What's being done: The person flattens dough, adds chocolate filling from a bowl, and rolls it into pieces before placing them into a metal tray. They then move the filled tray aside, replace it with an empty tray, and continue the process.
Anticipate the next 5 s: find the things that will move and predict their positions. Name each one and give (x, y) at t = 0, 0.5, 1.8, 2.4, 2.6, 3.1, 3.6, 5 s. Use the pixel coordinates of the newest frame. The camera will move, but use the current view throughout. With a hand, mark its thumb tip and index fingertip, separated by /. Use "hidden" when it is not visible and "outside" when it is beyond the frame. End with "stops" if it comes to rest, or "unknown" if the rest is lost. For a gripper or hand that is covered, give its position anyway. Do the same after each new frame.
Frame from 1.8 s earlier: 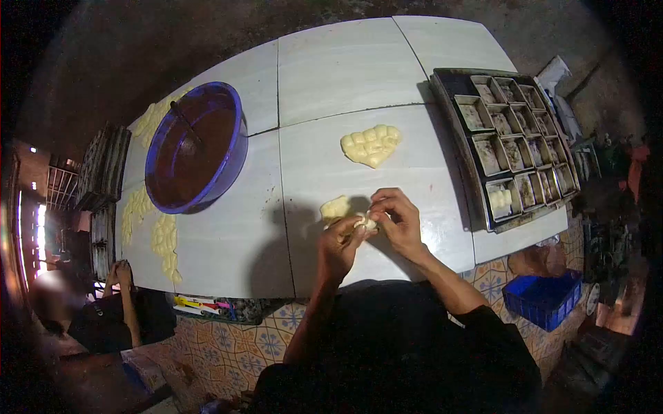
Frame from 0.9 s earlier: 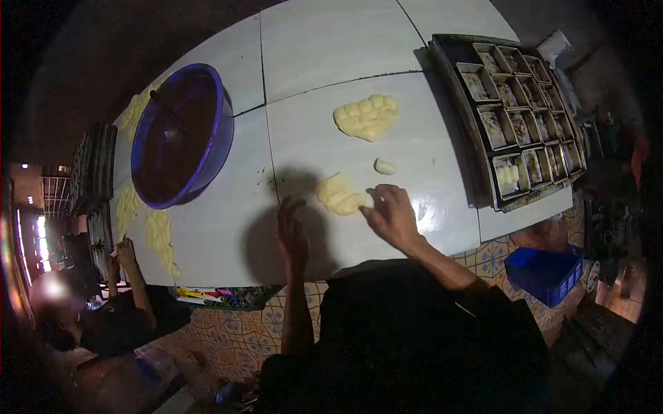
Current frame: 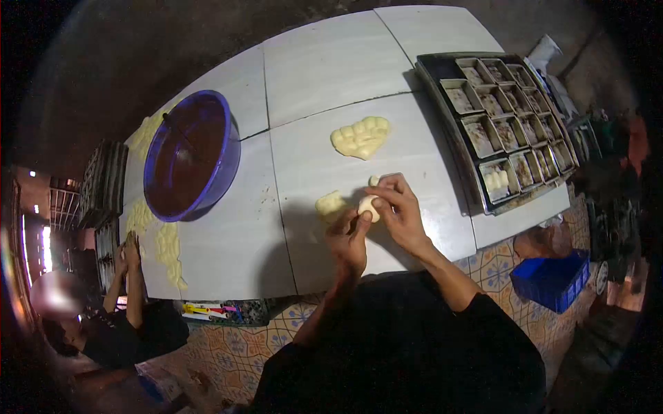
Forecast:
pale yellow dough piece: (369, 208) (258, 156) (359, 218) (380, 173) stops
pale yellow dough piece: (329, 204) (329, 204) (329, 204) (329, 204) (329, 204) (329, 204) (358, 216) (274, 155)
pale yellow dough piece: hidden hidden hidden hidden hidden (386, 244) (418, 217) (418, 217)
left hand: (369, 214)/(368, 207) (209, 168)/(246, 148) (358, 216)/(352, 207) (310, 212)/(296, 196) (299, 227)/(292, 209) (333, 221)/(334, 201) (350, 218)/(348, 202) (228, 144)/(263, 143)
right hand: (374, 204)/(368, 186) (335, 204)/(329, 159) (362, 215)/(356, 210) (382, 171)/(381, 161) (367, 191)/(364, 179) (377, 247)/(379, 242) (391, 219)/(388, 205) (332, 178)/(325, 170)

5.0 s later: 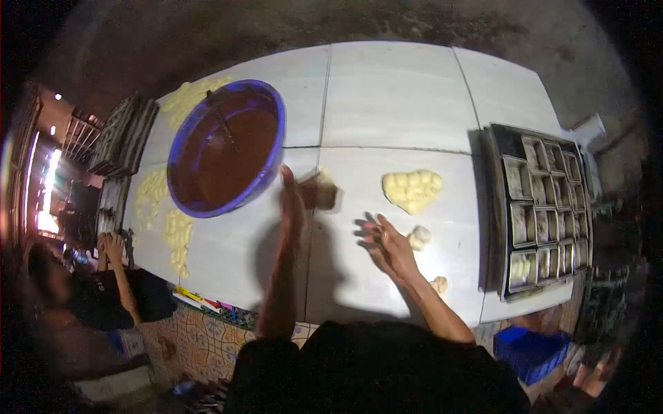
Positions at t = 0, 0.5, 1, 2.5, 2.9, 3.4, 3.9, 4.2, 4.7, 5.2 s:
pale yellow dough piece: (325, 188) (390, 265) (403, 288) (519, 217) stops
pale yellow dough piece: (439, 285) (439, 285) (439, 285) (439, 285) (416, 279) (392, 252) (263, 154) (365, 226) (395, 272) (403, 275)
left hand: (283, 169)/(319, 174) (383, 275)/(387, 273) (406, 284)/(402, 275) (360, 271)/(363, 268) (407, 284)/(411, 274) (333, 257)/(380, 247) (247, 126)/(260, 153) (323, 202)/(358, 208) (390, 275)/(388, 271) (394, 273)/(394, 263)
right hand: (381, 235)/(374, 221) (397, 272)/(397, 259) (408, 284)/(403, 266) (471, 278)/(480, 262) (423, 292)/(422, 279) (387, 279)/(382, 231) (379, 245)/(380, 213) (379, 232)/(368, 224) (401, 280)/(403, 264) (407, 284)/(400, 260)

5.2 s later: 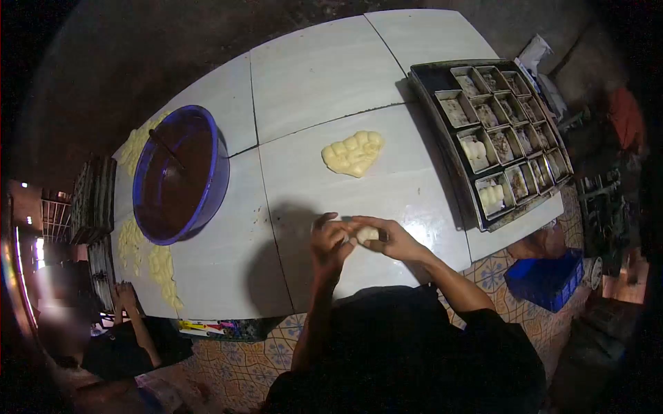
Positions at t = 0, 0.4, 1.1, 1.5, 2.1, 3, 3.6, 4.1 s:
pale yellow dough piece: (367, 236) (367, 223) stops
pale yellow dough piece: hidden (357, 168) (364, 238) (307, 204) (238, 183) (367, 251) (362, 214) (365, 211)
pale yellow dough piece: hidden hidden hidden hidden hidden (374, 141) (374, 141) (395, 141)
left hand: (351, 235)/(347, 225) (325, 202)/(323, 195) (355, 238)/(359, 233) (239, 216)/(284, 195) (205, 174)/(239, 176) (364, 246)/(338, 223) (345, 224)/(334, 217) (371, 157)/(359, 131)
right hand: (369, 243)/(354, 221) (358, 179)/(364, 167) (365, 221)/(356, 218) (348, 248)/(333, 192) (328, 201)/(323, 188) (366, 240)/(361, 230) (374, 204)/(366, 194) (393, 138)/(399, 135)

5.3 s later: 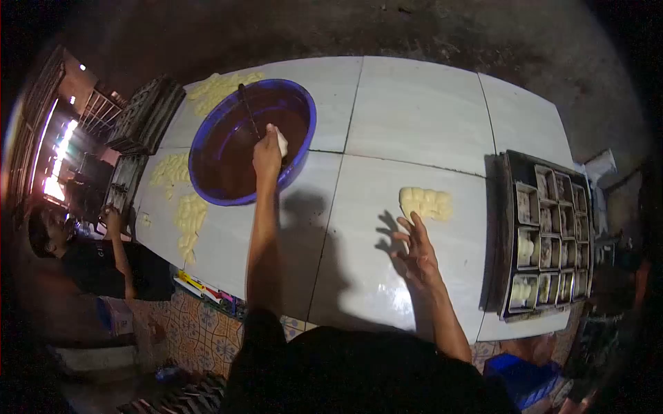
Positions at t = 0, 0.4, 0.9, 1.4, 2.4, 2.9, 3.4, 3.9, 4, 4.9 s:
pale yellow dough piece: hidden hidden hidden hidden (474, 255) (504, 231) (525, 213) stops
pale yellow dough piece: hidden hidden hidden hidden (475, 249) (505, 225) (525, 207) stops
pale yellow dough piece: (281, 144) (317, 172) (400, 270) (409, 290) (477, 244) (505, 219) (524, 201) stops
pale yellow dough piece: hidden hidden hidden hidden hidden hidden (456, 203) (465, 269) (455, 277) (404, 286)
pale yellow dough piece: hidden hidden hidden hidden hidden hidden hidden hidden (468, 257) (453, 253)
left hand: (270, 132)/(286, 144) (310, 152)/(322, 167) (395, 278)/(398, 260) (411, 295)/(410, 288) (440, 256)/(445, 237) (380, 230)/(383, 221) (435, 218)/(436, 191) (459, 285)/(462, 263) (447, 289)/(445, 282) (402, 292)/(402, 282)
right hand: (424, 259)/(410, 214) (400, 235)/(395, 217) (407, 280)/(410, 263) (417, 280)/(416, 269) (474, 249)/(483, 232) (533, 200)/(543, 195) (457, 204)/(461, 198) (479, 275)/(482, 263) (493, 281)/(497, 271) (413, 285)/(410, 272)

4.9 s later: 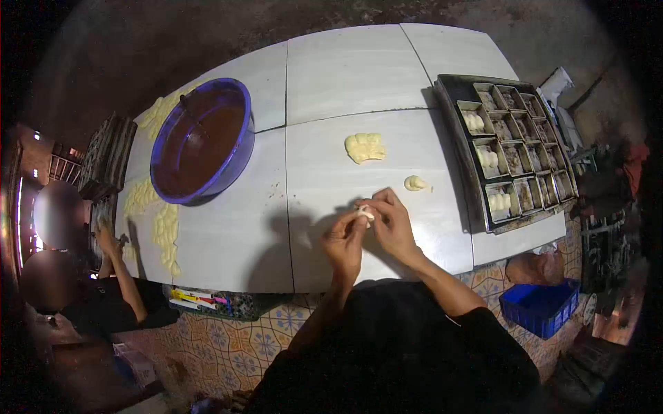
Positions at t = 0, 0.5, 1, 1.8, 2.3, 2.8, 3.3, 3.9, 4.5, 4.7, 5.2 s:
pale yellow dough piece: (366, 215) (283, 148) (253, 131) (377, 219) (392, 200) (390, 196) stops
pale yellow dough piece: (415, 183) (415, 183) (415, 183) (415, 183) (415, 183) (369, 204) (363, 192) (249, 136) (365, 195) (377, 213) (393, 203)
left hand: (365, 220)/(362, 211) (230, 158)/(274, 141) (235, 121)/(259, 135) (371, 212)/(370, 215) (359, 213)/(357, 203) (360, 208)/(355, 193) (285, 198)/(348, 176) (231, 121)/(260, 134) (358, 201)/(359, 193) (364, 208)/(369, 211) (368, 212)/(357, 198)
right hand: (370, 208)/(365, 197) (351, 193)/(336, 158) (341, 179)/(337, 165) (377, 220)/(371, 205) (398, 206)/(394, 195) (368, 202)/(363, 191) (354, 208)/(347, 171) (349, 175)/(347, 161) (369, 200)/(365, 186) (372, 213)/(367, 204) (390, 209)/(382, 197)

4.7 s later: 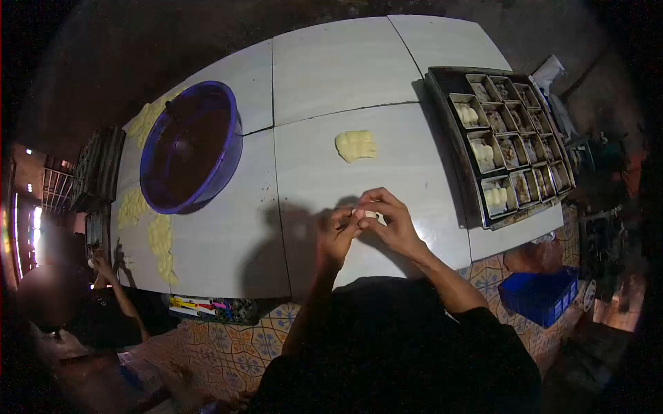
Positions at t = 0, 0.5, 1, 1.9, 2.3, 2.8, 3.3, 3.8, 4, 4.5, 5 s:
pale yellow dough piece: (381, 193) (381, 193) (381, 193) (381, 193) (381, 193) (381, 193) (381, 193) (381, 193) (381, 193) (381, 193) (397, 192)
pale yellow dough piece: (371, 215) (386, 203) (383, 190) (383, 190) (383, 190) (383, 190) (383, 190) (383, 190) (383, 190) (383, 190) (395, 193)
pale yellow dough piece: hidden hidden (368, 139) (392, 185) (364, 185) (222, 145) (337, 178) (364, 206) (375, 212) (385, 180) (401, 190)
left hand: (357, 212)/(362, 214) (361, 214)/(349, 200) (360, 195)/(347, 184) (384, 187)/(382, 180) (288, 186)/(348, 171) (202, 119)/(220, 140) (326, 185)/(328, 175) (359, 207)/(351, 198) (369, 216)/(342, 185) (363, 201)/(366, 202) (363, 189)/(365, 181)
right hand: (365, 217)/(359, 208) (384, 209)/(375, 198) (381, 154)/(376, 147) (392, 177)/(387, 169) (358, 211)/(348, 169) (351, 177)/(346, 157) (348, 196)/(344, 181) (369, 207)/(365, 192) (375, 200)/(371, 185) (394, 185)/(385, 175) (390, 202)/(390, 186)

